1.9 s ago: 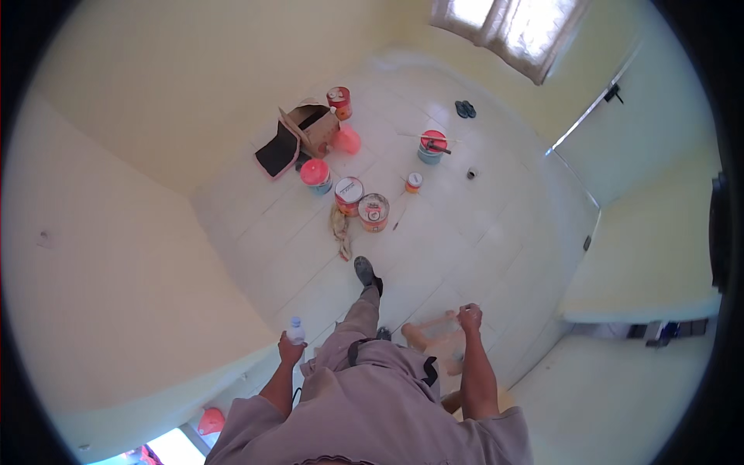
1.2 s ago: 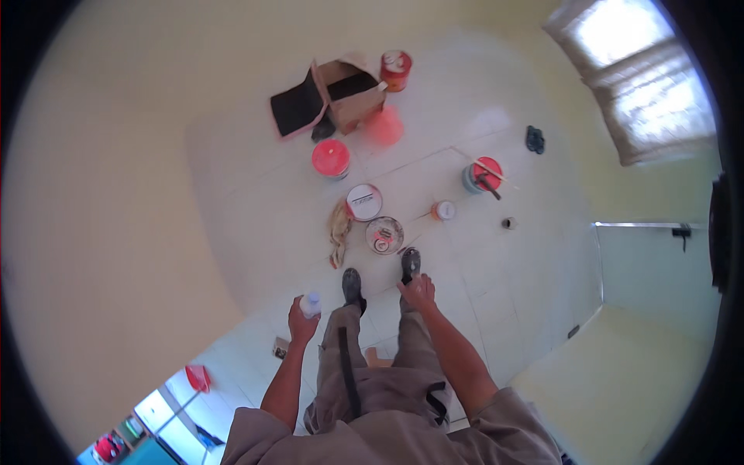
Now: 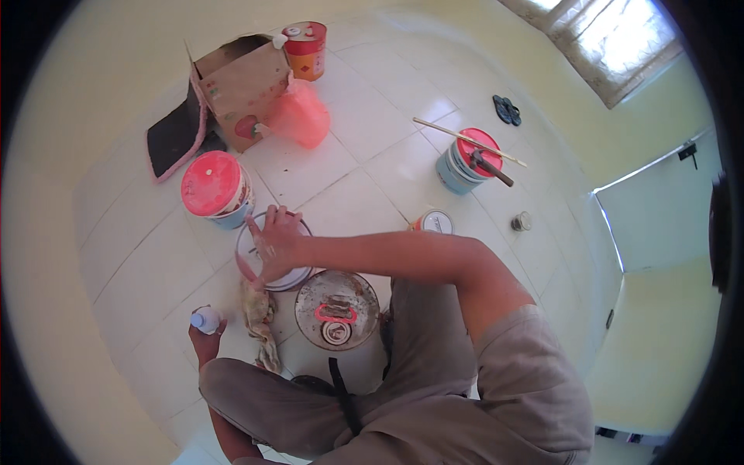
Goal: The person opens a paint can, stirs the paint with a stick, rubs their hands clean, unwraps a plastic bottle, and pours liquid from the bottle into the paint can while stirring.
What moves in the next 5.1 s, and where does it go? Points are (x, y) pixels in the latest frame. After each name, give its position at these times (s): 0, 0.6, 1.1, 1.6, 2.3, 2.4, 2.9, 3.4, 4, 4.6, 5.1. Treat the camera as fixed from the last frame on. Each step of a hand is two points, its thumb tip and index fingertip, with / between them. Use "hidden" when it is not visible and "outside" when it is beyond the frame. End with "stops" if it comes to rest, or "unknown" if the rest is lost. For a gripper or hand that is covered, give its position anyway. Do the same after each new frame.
round white paint can lid: (273, 251) (339, 181) (370, 251) stops
small paint-covered plastic cup: hidden hidden hidden hidden hidden hidden hidden hidden (279, 259) (274, 241) (293, 243)
left hand: (223, 319)/(205, 307) (219, 318)/(195, 303) (212, 342)/(183, 333) (195, 371)/(171, 365) (147, 357)/(133, 353) (136, 343)/(120, 339) (180, 310)/(165, 302) (174, 315)/(159, 303) (175, 315)/(160, 304) (177, 317)/(161, 306) (180, 317)/(165, 308)
right hand: (258, 288)/(252, 210) (336, 154)/(321, 161) (401, 241)/(378, 251) (397, 267)/(392, 275) (423, 141)/(419, 138) (362, 163)/(356, 157) (283, 266)/(271, 255) (288, 257)/(281, 253) (283, 243)/(284, 242) (283, 229)/(284, 226) (313, 225)/(310, 221)

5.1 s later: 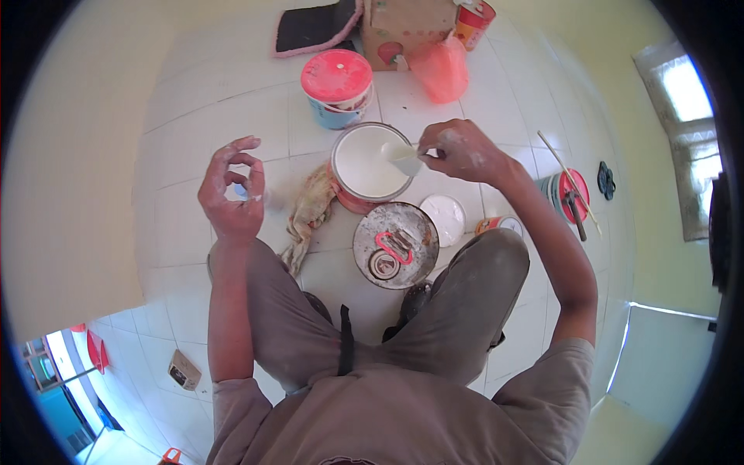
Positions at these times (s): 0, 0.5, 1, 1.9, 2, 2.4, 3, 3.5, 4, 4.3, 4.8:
small paint-covered plastic cup: (405, 159) (455, 212) (447, 228) (451, 218) (451, 218) (451, 218) (451, 218) hidden hidden hidden hidden
long wooden stirring stick: (572, 183) (572, 183) (572, 183) (572, 183) (572, 183) (569, 183) (579, 156) (584, 243) (575, 285) stops
left hand: (255, 160)/(247, 141) (272, 159)/(266, 135) (287, 157)/(285, 135) (283, 159)/(282, 137) (286, 158)/(287, 136) (289, 160)/(290, 138) (405, 118)/(408, 98) (597, 219)/(593, 212) (604, 224)/(591, 237) (600, 221)/(590, 225) (601, 260)/(594, 253)
right hand: (428, 156)/(426, 152) (463, 214)/(463, 211) (450, 232)/(451, 229) (502, 214)/(506, 210) (536, 211)/(537, 210) (580, 189)/(582, 186) (585, 171)/(586, 165) (569, 281)/(579, 275) (554, 313)/(562, 311) (564, 309)/(571, 304) (569, 300)/(562, 294)

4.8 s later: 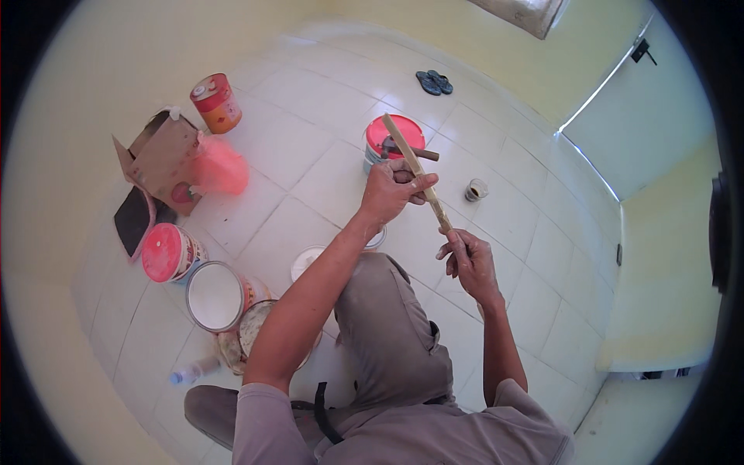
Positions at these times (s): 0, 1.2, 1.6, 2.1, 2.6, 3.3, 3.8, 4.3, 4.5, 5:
long wooden stirring stick: (439, 213) (194, 243) (195, 253) (200, 240) (218, 244) (220, 249) (216, 252) (218, 238) (220, 253) (214, 249)
left hand: (433, 172)/(426, 171) (104, 320)/(108, 307) (101, 319)/(108, 306) (98, 331)/(105, 315) (98, 330)/(104, 315) (98, 330)/(104, 315) (96, 332)/(103, 318) (98, 328)/(105, 315) (99, 332)/(105, 319) (132, 315)/(132, 308)
right hand: (446, 233)/(440, 231) (195, 281)/(202, 275) (198, 291)/(201, 287) (204, 272)/(203, 269) (223, 275)/(224, 272) (225, 276)/(221, 274) (218, 284)/(220, 281) (217, 268)/(214, 263) (230, 286)/(226, 282) (219, 283)/(218, 280)

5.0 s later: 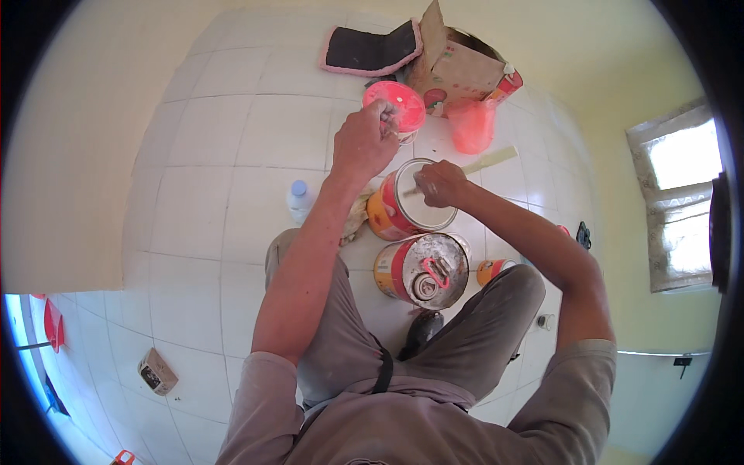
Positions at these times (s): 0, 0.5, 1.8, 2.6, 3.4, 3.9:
long wooden stirring stick: (457, 173) (464, 173) (469, 189) (461, 189) (476, 172) (479, 185)
left hand: (394, 119)/(389, 113) (401, 125)/(395, 116) (397, 129)/(391, 114) (400, 128)/(394, 115) (411, 134)/(405, 116) (414, 138)/(408, 119)
right hand: (431, 192)/(429, 189) (435, 187)/(434, 183) (441, 198)/(442, 197) (434, 208)/(430, 204) (446, 184)/(445, 182) (450, 194)/(449, 192)

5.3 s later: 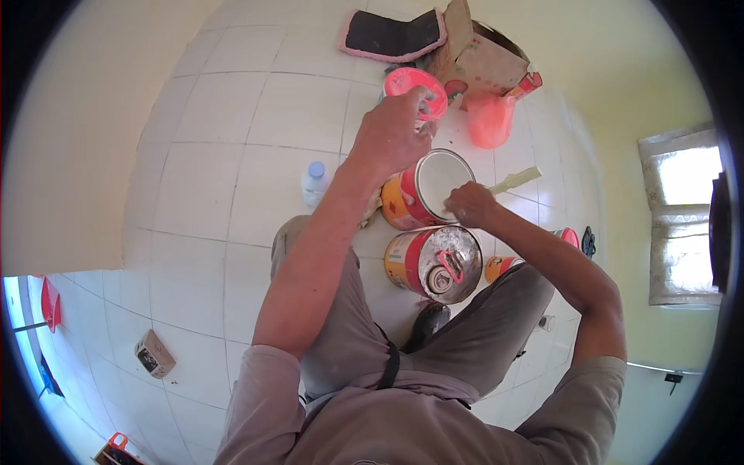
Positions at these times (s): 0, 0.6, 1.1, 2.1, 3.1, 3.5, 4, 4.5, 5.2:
long wooden stirring stick: (484, 194) (474, 175) (486, 165) (477, 186) (483, 191) (477, 185) (480, 170) (474, 165) (476, 152)
left hand: (431, 122)/(422, 99) (429, 121)/(421, 101) (438, 124)/(431, 99) (428, 120)/(419, 97) (439, 128)/(432, 107) (428, 123)/(421, 104) (446, 124)/(439, 107) (507, 159)/(500, 140) (521, 139)/(516, 133)
right hand: (456, 206)/(456, 205) (442, 187)/(444, 187) (450, 171)/(451, 168) (445, 192)/(446, 191) (453, 200)/(452, 196) (446, 200)/(445, 198) (448, 188)/(447, 180) (425, 180)/(417, 168) (447, 145)/(441, 145)

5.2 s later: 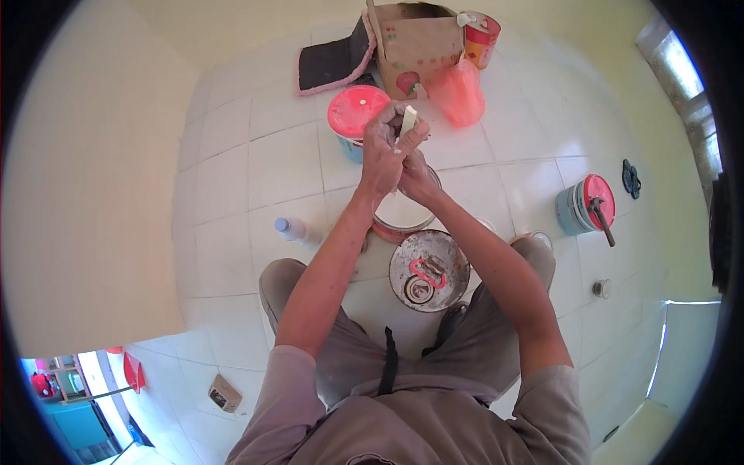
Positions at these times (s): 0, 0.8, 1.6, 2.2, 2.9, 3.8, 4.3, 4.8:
long wooden stirring stick: (401, 151) (391, 159) (399, 183) (399, 182) (391, 174) (392, 172) (379, 169) (380, 174)
left hand: (421, 120)/(416, 116) (379, 104)/(379, 135) (389, 131)/(390, 164) (398, 132)/(399, 165) (380, 119)/(384, 152) (382, 117)/(387, 148) (355, 122)/(371, 154) (354, 133)/(375, 162)
right hand: (384, 154)/(382, 154) (380, 177)/(383, 174) (371, 183)/(374, 179) (379, 164)/(382, 152) (371, 185)/(373, 173) (367, 192)/(366, 175) (367, 189)/(366, 168) (367, 182)/(363, 167)

